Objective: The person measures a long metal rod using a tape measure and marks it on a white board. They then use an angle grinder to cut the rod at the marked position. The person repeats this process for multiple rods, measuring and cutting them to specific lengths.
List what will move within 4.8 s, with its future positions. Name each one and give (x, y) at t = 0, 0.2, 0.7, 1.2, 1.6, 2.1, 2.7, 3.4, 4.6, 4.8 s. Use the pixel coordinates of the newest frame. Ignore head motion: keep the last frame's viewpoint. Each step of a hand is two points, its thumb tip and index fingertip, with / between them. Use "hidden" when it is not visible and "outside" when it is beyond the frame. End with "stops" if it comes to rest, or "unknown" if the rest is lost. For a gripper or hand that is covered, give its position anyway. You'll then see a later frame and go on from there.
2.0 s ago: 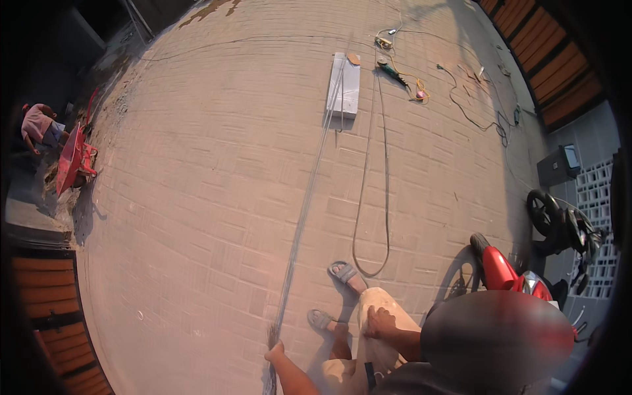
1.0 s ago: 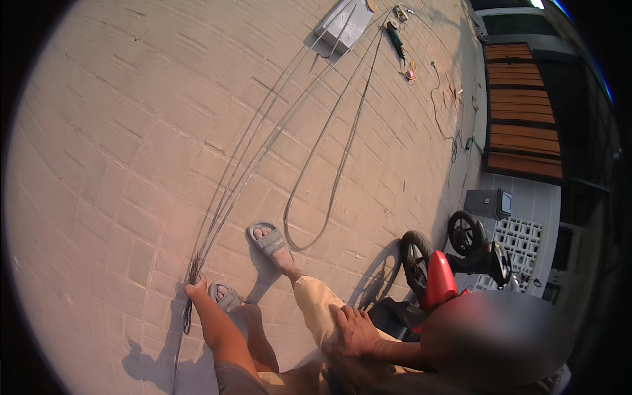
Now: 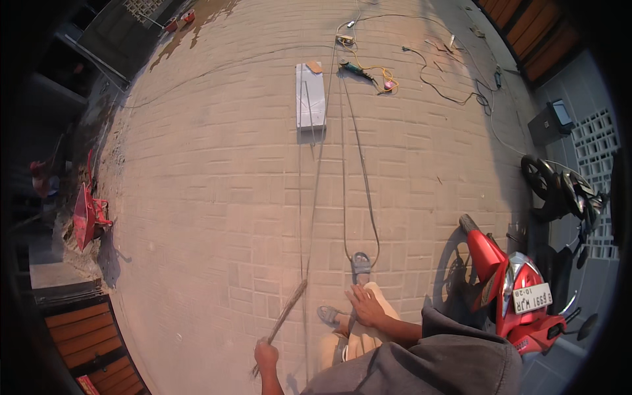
bundle of thin tie wires: (280, 323) (293, 320) (374, 198) (402, 101) (429, 96) (420, 70) (397, 42) (376, 50) stops
short rusty metal bar with bent end: (310, 118) (310, 118) (310, 118) (310, 118) (310, 118) (310, 118) (310, 118) (310, 118) (294, 84) (318, 93)
left hand: (269, 344)/(270, 340) (296, 322)/(296, 321) (368, 192)/(370, 172) (338, 134)/(323, 135) (356, 131)/(348, 142) (368, 130)/(360, 141) (383, 117)/(362, 130) (334, 108)/(323, 111) (297, 128)/(298, 135) (319, 138)/(319, 145)
right hand: (353, 315)/(349, 294) (353, 305)/(337, 288) (409, 203)/(408, 199) (427, 111)/(429, 114) (437, 92)/(438, 92) (424, 64)/(426, 65) (396, 46)/(400, 43) (357, 61)/(356, 58) (323, 89)/(318, 86) (350, 101)/(347, 101)

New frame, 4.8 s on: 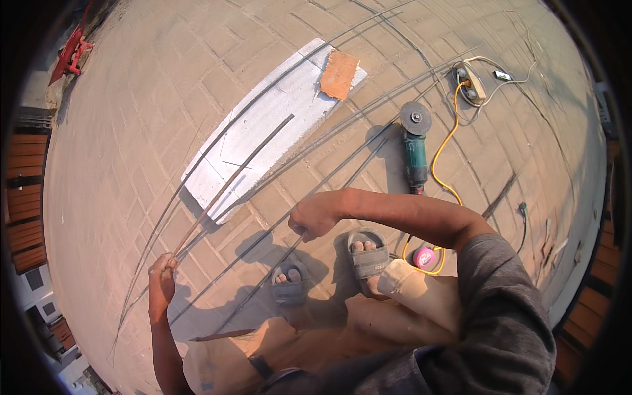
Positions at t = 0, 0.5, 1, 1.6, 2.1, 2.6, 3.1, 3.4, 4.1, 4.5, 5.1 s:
short rusty metal bar with bent end: (231, 181) (277, 249) stops
bunch of long thin metal rods: (257, 188) (257, 188) (226, 154) (218, 143) (239, 130) (231, 137) (232, 136) (232, 138) (231, 127) (227, 133) (223, 147)
left hand: (173, 259)/(173, 263) (214, 259)/(210, 249) (194, 169)/(178, 173) (190, 198)/(179, 192) (187, 196)/(180, 200) (180, 197)/(181, 205) (178, 199)/(181, 204) (182, 197)/(184, 205) (176, 193)/(169, 184) (180, 199)/(169, 188) (264, 201)/(257, 176)
right hand: (310, 239)/(309, 229) (341, 132)/(335, 126) (309, 87)/(307, 92) (288, 81)/(289, 83) (300, 80)/(295, 83) (293, 87)/(290, 87) (293, 87)/(286, 88) (292, 81)/(289, 87) (470, 192)/(474, 193) (412, 269)/(423, 245) (404, 269)/(408, 263)

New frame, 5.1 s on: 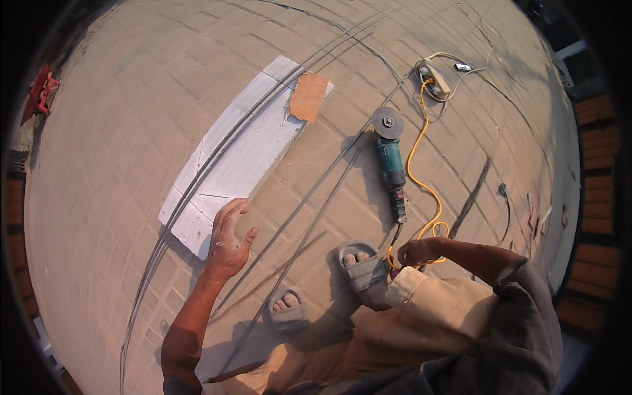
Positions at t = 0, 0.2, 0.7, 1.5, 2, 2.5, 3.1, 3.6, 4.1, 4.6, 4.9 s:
pink and blue tape measure: hidden hidden hidden (332, 237) (278, 233) (270, 247) (275, 246) (250, 263) (213, 212) (275, 101) (274, 102)
left hand: (251, 229)/(239, 204) (274, 254)/(271, 230) (275, 258)/(274, 240) (303, 247)/(283, 202) (313, 247)/(277, 189) (289, 243)/(277, 222) (301, 255)/(284, 233) (257, 266)/(256, 264) (221, 197)/(220, 210) (281, 89)/(281, 97) (278, 96)/(272, 101)
right hand: (400, 272)/(402, 266) (396, 275)/(392, 272) (384, 279)/(384, 275) (337, 233)/(324, 230) (276, 207)/(277, 225) (291, 245)/(278, 232) (287, 235)/(291, 237) (322, 130)/(325, 134) (357, 103)/(353, 106) (312, 200)/(309, 196) (311, 197)/(307, 193)

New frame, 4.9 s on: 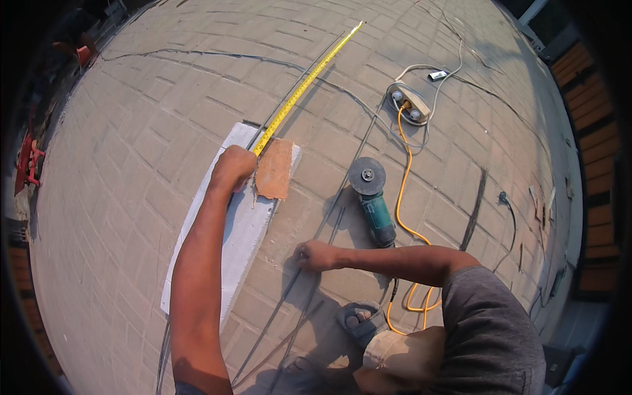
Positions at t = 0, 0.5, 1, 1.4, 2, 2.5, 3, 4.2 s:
pink and blue tape measure: (241, 178) (236, 179) (239, 180) (240, 172) (204, 230) (213, 228) (210, 222) (218, 222)
left hand: (246, 166)/(242, 171) (241, 168)/(239, 173) (243, 169)/(241, 172) (242, 169)/(239, 176) (210, 218)/(206, 221) (212, 214)/(211, 214) (213, 216)/(213, 215) (218, 222)/(217, 220)
right hand: (302, 265)/(298, 260) (308, 269)/(303, 262) (310, 270)/(303, 261) (310, 258)/(309, 255) (285, 246)/(282, 242) (282, 260)/(283, 257) (272, 230)/(273, 228) (255, 148)/(253, 152)

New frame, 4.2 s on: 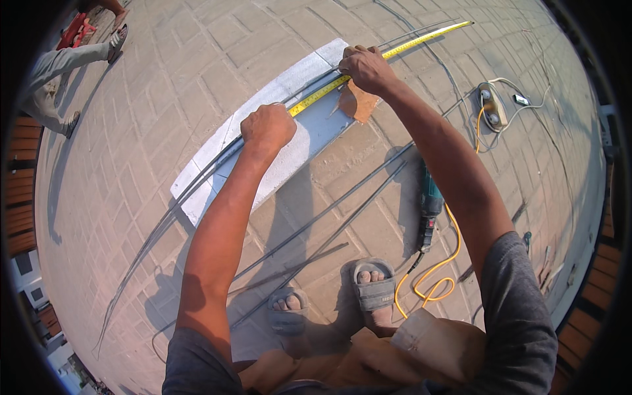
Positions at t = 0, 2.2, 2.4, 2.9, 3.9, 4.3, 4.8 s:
pink and blue tape measure: (279, 120) (265, 99) (266, 98) (261, 104) (256, 110) stops
left hand: (280, 120)/(278, 119) (274, 90)/(267, 91) (273, 90)/(265, 93) (272, 96)/(262, 99) (262, 102)/(255, 104) stops
right hand: (348, 69)/(344, 72) (431, 70)/(431, 70) (432, 74)/(432, 74) (429, 81)/(429, 82) (414, 78)/(414, 78) (416, 80)/(415, 81) (409, 77)/(409, 76)

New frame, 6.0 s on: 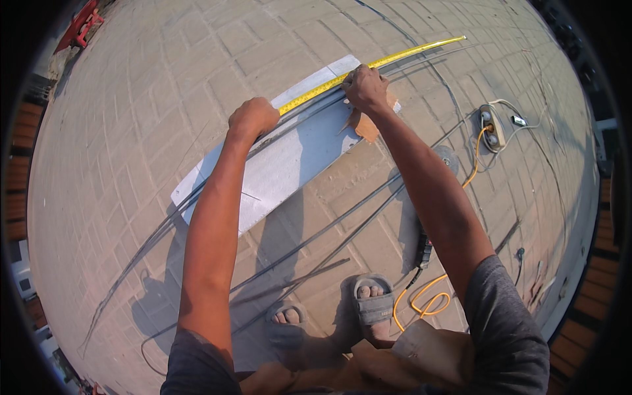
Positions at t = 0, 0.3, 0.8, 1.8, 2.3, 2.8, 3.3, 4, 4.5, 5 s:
bunch of long thin metal rods: (255, 149) (255, 149) (255, 149) (255, 149) (255, 149) (255, 149) (255, 149) (255, 149) (255, 149) (224, 164)
pink and blue tape measure: (266, 118) (267, 116) (269, 116) (267, 116) (251, 117) (189, 253) (228, 311) (225, 283) (225, 295) hidden
orange-brown flat scrap piece: (366, 123) (366, 123) (366, 123) (366, 123) (366, 123) (366, 123) (366, 123) (366, 123) (365, 117) (339, 144)
left hand: (274, 112)/(262, 114) (269, 114)/(265, 113) (270, 114)/(266, 112) (270, 112)/(264, 112) (259, 107)/(252, 109) (205, 248)/(197, 245) (244, 312)/(232, 306) (251, 290)/(233, 276) (239, 247)/(228, 232) (224, 196)/(216, 183)
right hand: (348, 80)/(353, 79) (348, 80)/(351, 81) (341, 82)/(342, 87) (345, 80)/(343, 83) (357, 120)/(358, 121) (345, 212)/(341, 191) (353, 220)/(337, 204) (344, 195)/(352, 202) (364, 136)/(363, 149) (428, 219)/(443, 219)

